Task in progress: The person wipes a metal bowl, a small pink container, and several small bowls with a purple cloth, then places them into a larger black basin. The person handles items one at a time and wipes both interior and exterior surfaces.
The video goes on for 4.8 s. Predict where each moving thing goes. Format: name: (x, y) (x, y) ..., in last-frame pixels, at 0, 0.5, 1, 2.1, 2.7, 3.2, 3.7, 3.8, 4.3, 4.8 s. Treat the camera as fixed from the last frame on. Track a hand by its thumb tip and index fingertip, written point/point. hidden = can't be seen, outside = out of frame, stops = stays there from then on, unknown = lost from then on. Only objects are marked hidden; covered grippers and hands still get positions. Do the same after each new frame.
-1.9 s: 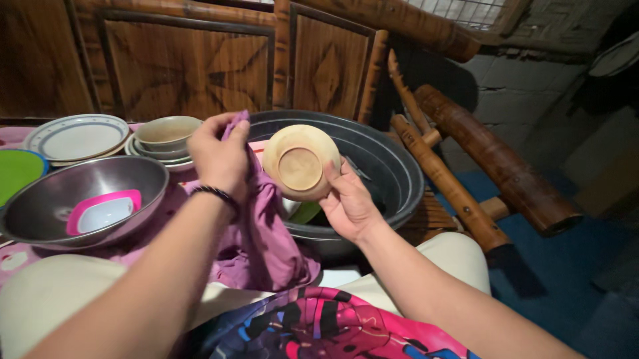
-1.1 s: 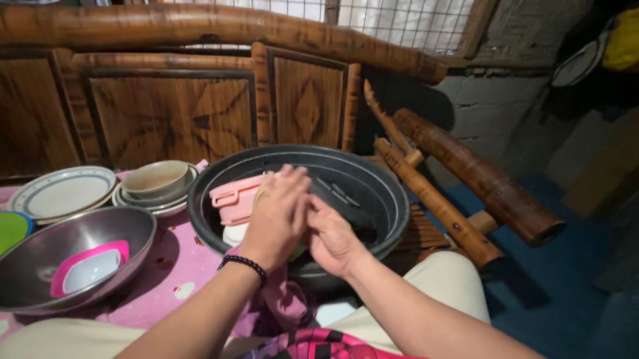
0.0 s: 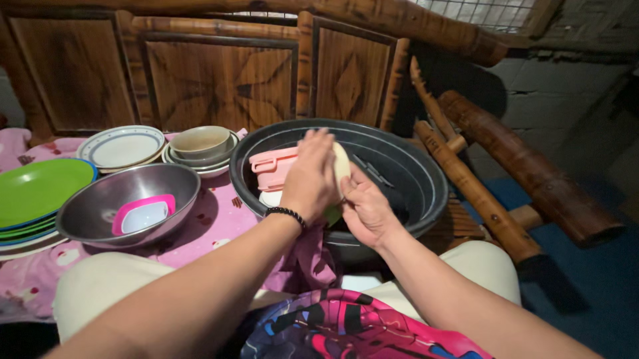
purple cloth: (308, 254) (301, 251) (317, 235) (314, 252) (310, 232) (330, 243) (313, 235) (303, 230) (318, 237) (315, 240)
small round cream bowl: (329, 170) (319, 173) (335, 168) (331, 166) (334, 177) (332, 163) (319, 167) (319, 172) (348, 176) (344, 183)
left hand: (329, 160)/(330, 138) (337, 173)/(345, 151) (307, 151)/(297, 140) (339, 183)/(342, 176) (325, 141)/(326, 138) (308, 162)/(296, 150) (306, 167)/(310, 150) (292, 159)/(294, 145) (332, 176)/(331, 158) (332, 181)/(333, 176)
right hand: (340, 178)/(332, 161) (339, 183)/(332, 162) (360, 173)/(350, 157) (353, 170)/(343, 160) (344, 180)/(333, 162) (349, 162)/(343, 158) (345, 161)/(341, 164) (347, 161)/(345, 160) (387, 153)/(338, 153) (384, 155)/(331, 157)

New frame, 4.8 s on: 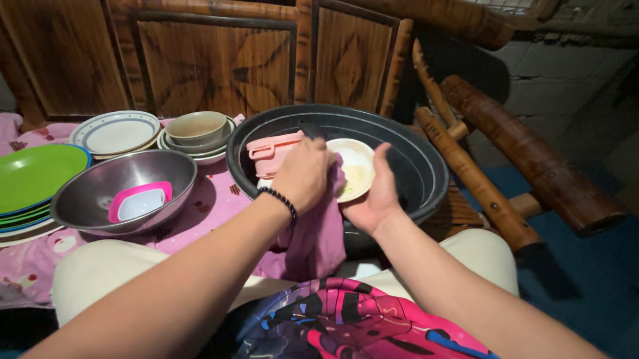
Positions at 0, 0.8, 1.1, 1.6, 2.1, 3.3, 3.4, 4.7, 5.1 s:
purple cloth: (316, 227) (322, 233) (312, 237) (310, 234) (328, 224) (323, 239) (317, 239) (294, 225) (303, 210)
small round cream bowl: (346, 170) (331, 162) (342, 169) (341, 172) (347, 166) (336, 170) (335, 171) (333, 167) (331, 165)
left hand: (334, 167)/(336, 162) (345, 178)/(351, 168) (326, 180)/(328, 182) (330, 190)/(328, 183) (334, 171)/(328, 154) (351, 207)/(341, 173) (340, 200)/(336, 176) (333, 134)/(335, 127) (295, 122)/(300, 134)
right hand: (389, 141)/(334, 143) (375, 142)/(326, 151) (382, 140)/(332, 143) (373, 142)/(334, 145) (376, 141)/(332, 143) (368, 146)/(342, 138) (373, 146)/(342, 139) (332, 177)/(325, 157) (347, 169)/(333, 151)

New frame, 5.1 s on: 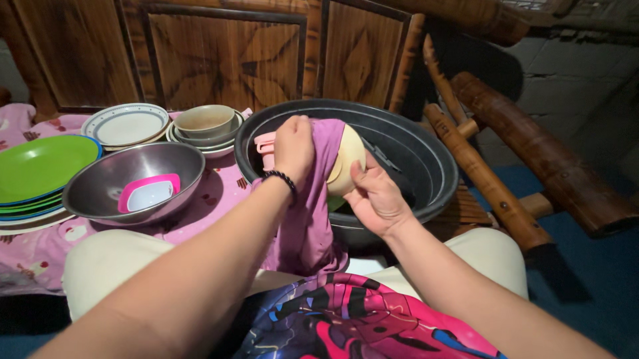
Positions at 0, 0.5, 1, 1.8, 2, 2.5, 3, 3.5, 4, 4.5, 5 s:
purple cloth: (310, 204) (295, 210) (314, 228) (313, 233) (312, 222) (322, 223) (309, 224) (302, 230) (309, 227) (311, 235) (303, 234)
small round cream bowl: (339, 160) (353, 148) (352, 154) (327, 145) (338, 157) (337, 155) (338, 145) (341, 157) (350, 160) (353, 156) (338, 167)
left hand: (303, 115)/(308, 128) (348, 169)/(353, 151) (337, 161)/(332, 128) (342, 161)/(357, 126) (330, 147)/(335, 109) (314, 152)/(313, 136) (307, 160)/(326, 129) (331, 145)/(325, 113) (343, 175)/(344, 131) (314, 158)/(308, 167) (307, 158)/(307, 169)
right hand: (355, 164)/(341, 145) (378, 151)/(368, 137) (374, 153)/(361, 137) (346, 167)/(343, 141) (349, 165)/(341, 148) (354, 154)/(343, 138) (361, 135)/(350, 137) (365, 148)/(345, 138) (375, 148)/(358, 139) (390, 153)/(380, 146) (377, 155)/(352, 158)

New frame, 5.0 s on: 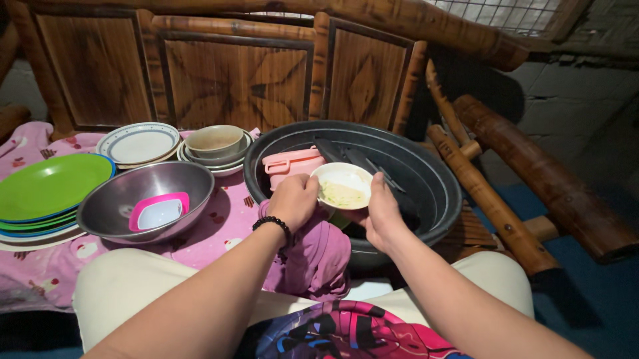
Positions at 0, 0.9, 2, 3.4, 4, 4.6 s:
small round cream bowl: (343, 185) (292, 165) (142, 170) (147, 193) (132, 195) (132, 195)
left hand: (314, 177)/(313, 187) (248, 147)/(251, 142) (108, 164)/(102, 152) (131, 202)/(121, 191) (240, 143)/(242, 141) (328, 195)/(308, 211)
right hand: (381, 174)/(357, 176) (309, 156)/(299, 150) (189, 175)/(186, 161) (181, 182)/(171, 169) (341, 191)/(336, 185) (376, 211)/(370, 210)

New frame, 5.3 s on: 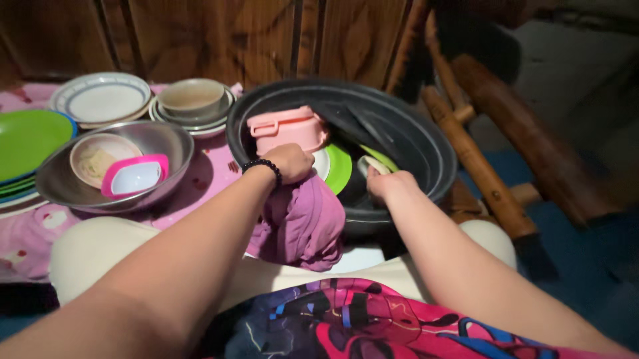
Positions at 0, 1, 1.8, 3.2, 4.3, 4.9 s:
purple cloth: (302, 219) (302, 224) (317, 232) (323, 245) (323, 237) (316, 229)
squarish white bowl with green leaf print: (373, 167) hidden (350, 154) (364, 148) (356, 146) (375, 162)
left hand: (308, 158)/(297, 165) (377, 162)/(380, 140) (339, 146)/(342, 134) (372, 166)/(358, 119) (343, 158)/(356, 130) (366, 183)/(361, 160)
right hand: (392, 174)/(385, 165) (356, 163)/(349, 145) (356, 165)/(350, 148) (384, 153)/(375, 138) (382, 147)/(364, 146) (423, 137)/(369, 135)

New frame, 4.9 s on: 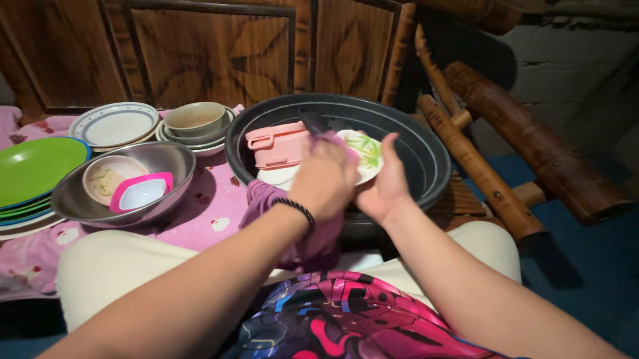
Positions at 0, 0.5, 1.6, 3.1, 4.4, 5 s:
purple cloth: (305, 219) (316, 224) (316, 225) (322, 227) (309, 234) (302, 198)
squarish white bowl with green leaf print: (354, 157) (359, 158) (351, 160) (363, 161) (352, 160) (333, 147)
left hand: (348, 176)/(343, 157) (348, 194)/(342, 184) (341, 182)/(340, 187) (346, 176)/(343, 178) (358, 216)/(356, 187) (297, 112)/(296, 102)
right hand: (395, 131)/(348, 132) (397, 132)/(354, 132) (386, 137)/(345, 138) (401, 135)/(367, 131) (390, 139)/(361, 130) (354, 149)/(346, 139)

